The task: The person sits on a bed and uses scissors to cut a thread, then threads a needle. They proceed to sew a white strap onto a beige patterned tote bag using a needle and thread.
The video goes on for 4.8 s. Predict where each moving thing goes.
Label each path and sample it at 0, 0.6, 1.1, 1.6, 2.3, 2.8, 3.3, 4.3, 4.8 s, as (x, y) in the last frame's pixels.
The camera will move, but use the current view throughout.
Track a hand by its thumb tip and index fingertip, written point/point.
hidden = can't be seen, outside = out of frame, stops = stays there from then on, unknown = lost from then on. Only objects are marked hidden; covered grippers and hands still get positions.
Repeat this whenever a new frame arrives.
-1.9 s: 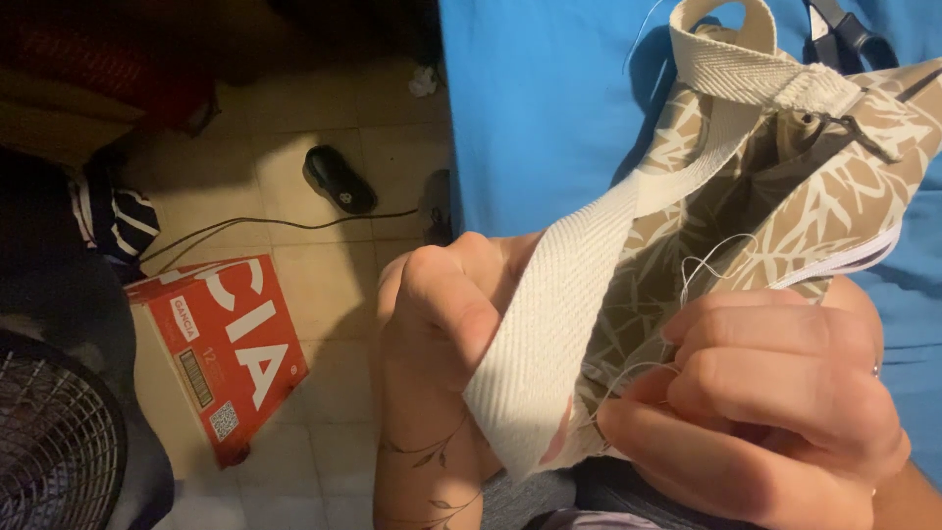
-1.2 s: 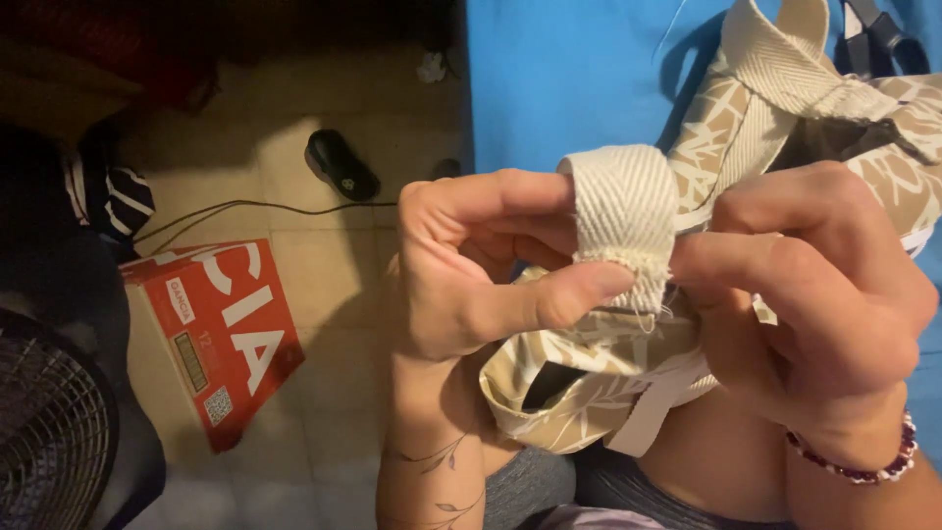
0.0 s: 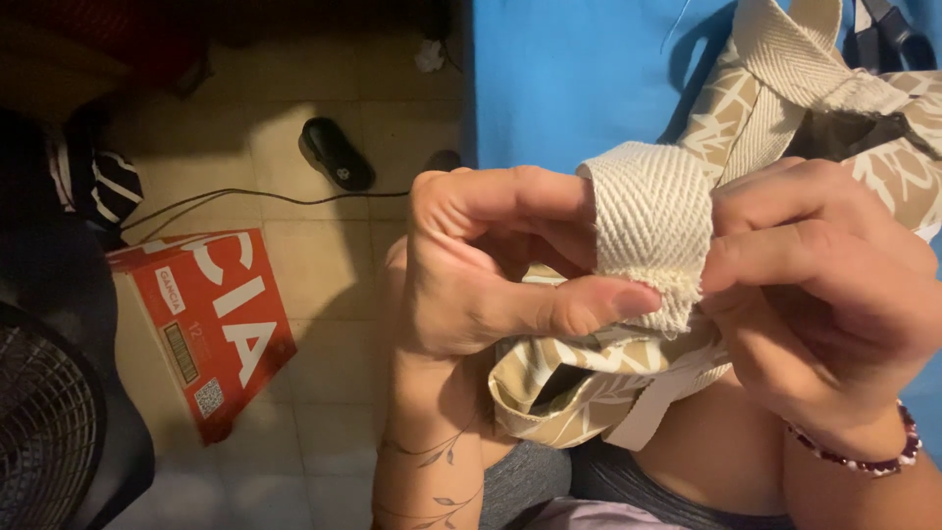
beige patterned tote bag with white straps: (692, 280) (718, 273) (728, 264) (751, 268) (756, 277) (752, 272) (743, 268) (756, 258) (754, 253)
sewing needle with white thread: (698, 296) (669, 285) (696, 239) (690, 221) (682, 195) (723, 180) (723, 188) hidden hidden
left hand: (650, 308)/(643, 232) (664, 266)/(648, 190) (652, 212)/(620, 149) (588, 138)/(558, 112) (609, 161)/(575, 126) (625, 176)/(588, 144) (613, 168)/(572, 143) (600, 160)/(560, 135) (566, 135)/(532, 108)
right hand: (708, 281)/(702, 280) (712, 242)/(741, 237) (934, 323)/(795, 291) outside (688, 200)/(685, 202) (772, 184)/(737, 193) (758, 160)/(738, 207) outside outside

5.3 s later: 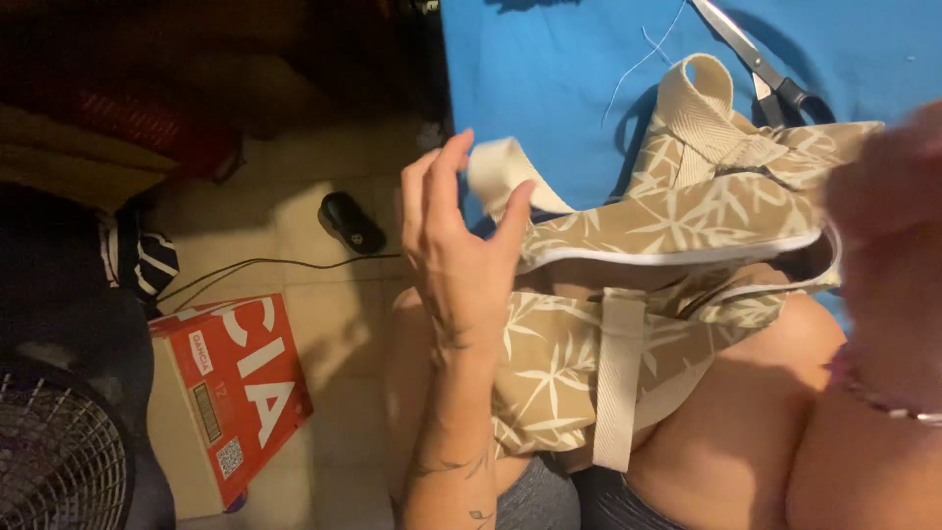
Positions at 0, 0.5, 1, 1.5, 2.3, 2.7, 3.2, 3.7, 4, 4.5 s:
beige patterned tote bag with white straps: (655, 265) (666, 277) (660, 271) (651, 269) (640, 260) (637, 249) (632, 250) (629, 248) (635, 246) (639, 251)
sewing needle with white thread: hidden (665, 219) (867, 112) (765, 161) (615, 234) (597, 270) (586, 277) (583, 277) (581, 274) (570, 263)
left hand: (520, 179)/(480, 140) (490, 212)/(440, 272) (557, 216)/(489, 251) (498, 202)/(474, 214) (540, 243)/(528, 194) (549, 273)/(537, 236) (553, 278)/(545, 241) (556, 277)/(548, 240) (558, 272)/(550, 233) (562, 266)/(552, 231)
right hand: (834, 155)/(853, 226) (684, 193)/(663, 220) outside/(893, 90) outside (701, 208)/(651, 221) (649, 269)/(624, 256) (641, 279)/(608, 265) (619, 267)/(611, 264) (613, 239)/(604, 255) (605, 249)/(593, 251)

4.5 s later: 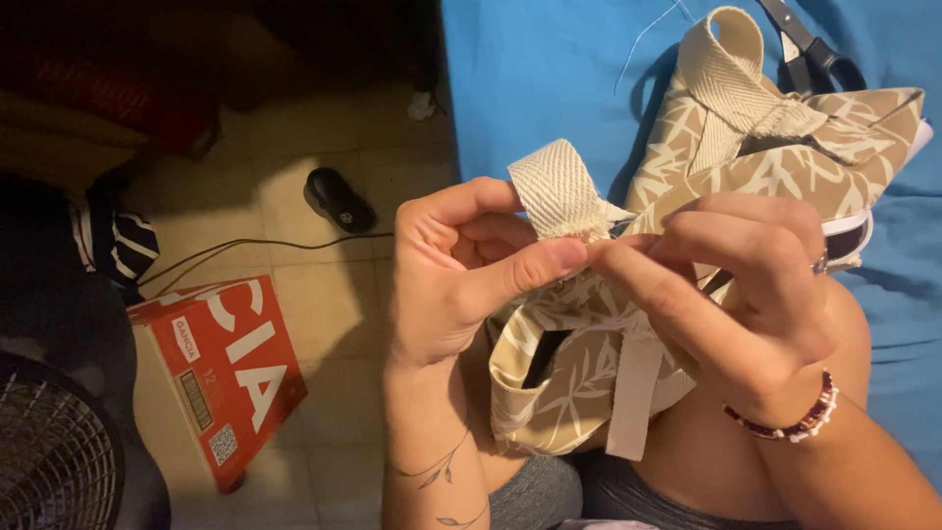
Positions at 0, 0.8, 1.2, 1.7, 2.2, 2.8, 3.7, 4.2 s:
beige patterned tote bag with white straps: (670, 238) (668, 245) (668, 246) (670, 243) (678, 244) (715, 238) (694, 224) (694, 222)
sewing needle with white thread: (587, 250) (584, 247) (579, 254) (567, 256) (573, 259) (557, 272) (527, 294) hidden
left hand: (580, 255)/(568, 214) (561, 239)/(543, 198) (563, 241)/(549, 199) (566, 243)/(551, 206) (556, 250)/(537, 215) (538, 308)/(522, 323) (552, 297)/(531, 341) (586, 307)/(582, 319)
right hand: (627, 235)/(614, 238) (662, 259)/(620, 236) (649, 259)/(618, 237) (620, 252)/(604, 238) (570, 291)/(598, 238) (623, 320)/(645, 348) (636, 364)/(654, 354) (641, 363)/(620, 308)

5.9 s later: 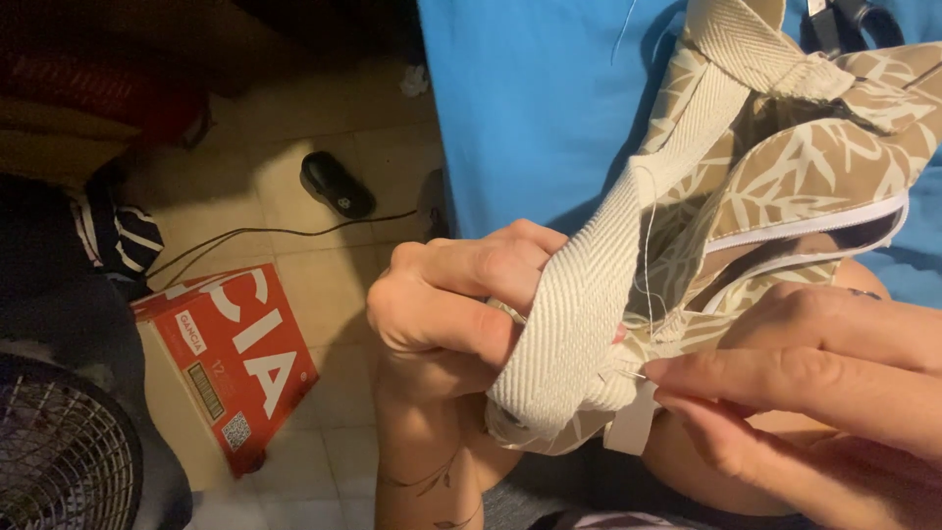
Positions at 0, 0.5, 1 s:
left hand: (540, 348)/(536, 375) (553, 346)/(545, 377) (615, 344)/(591, 299)

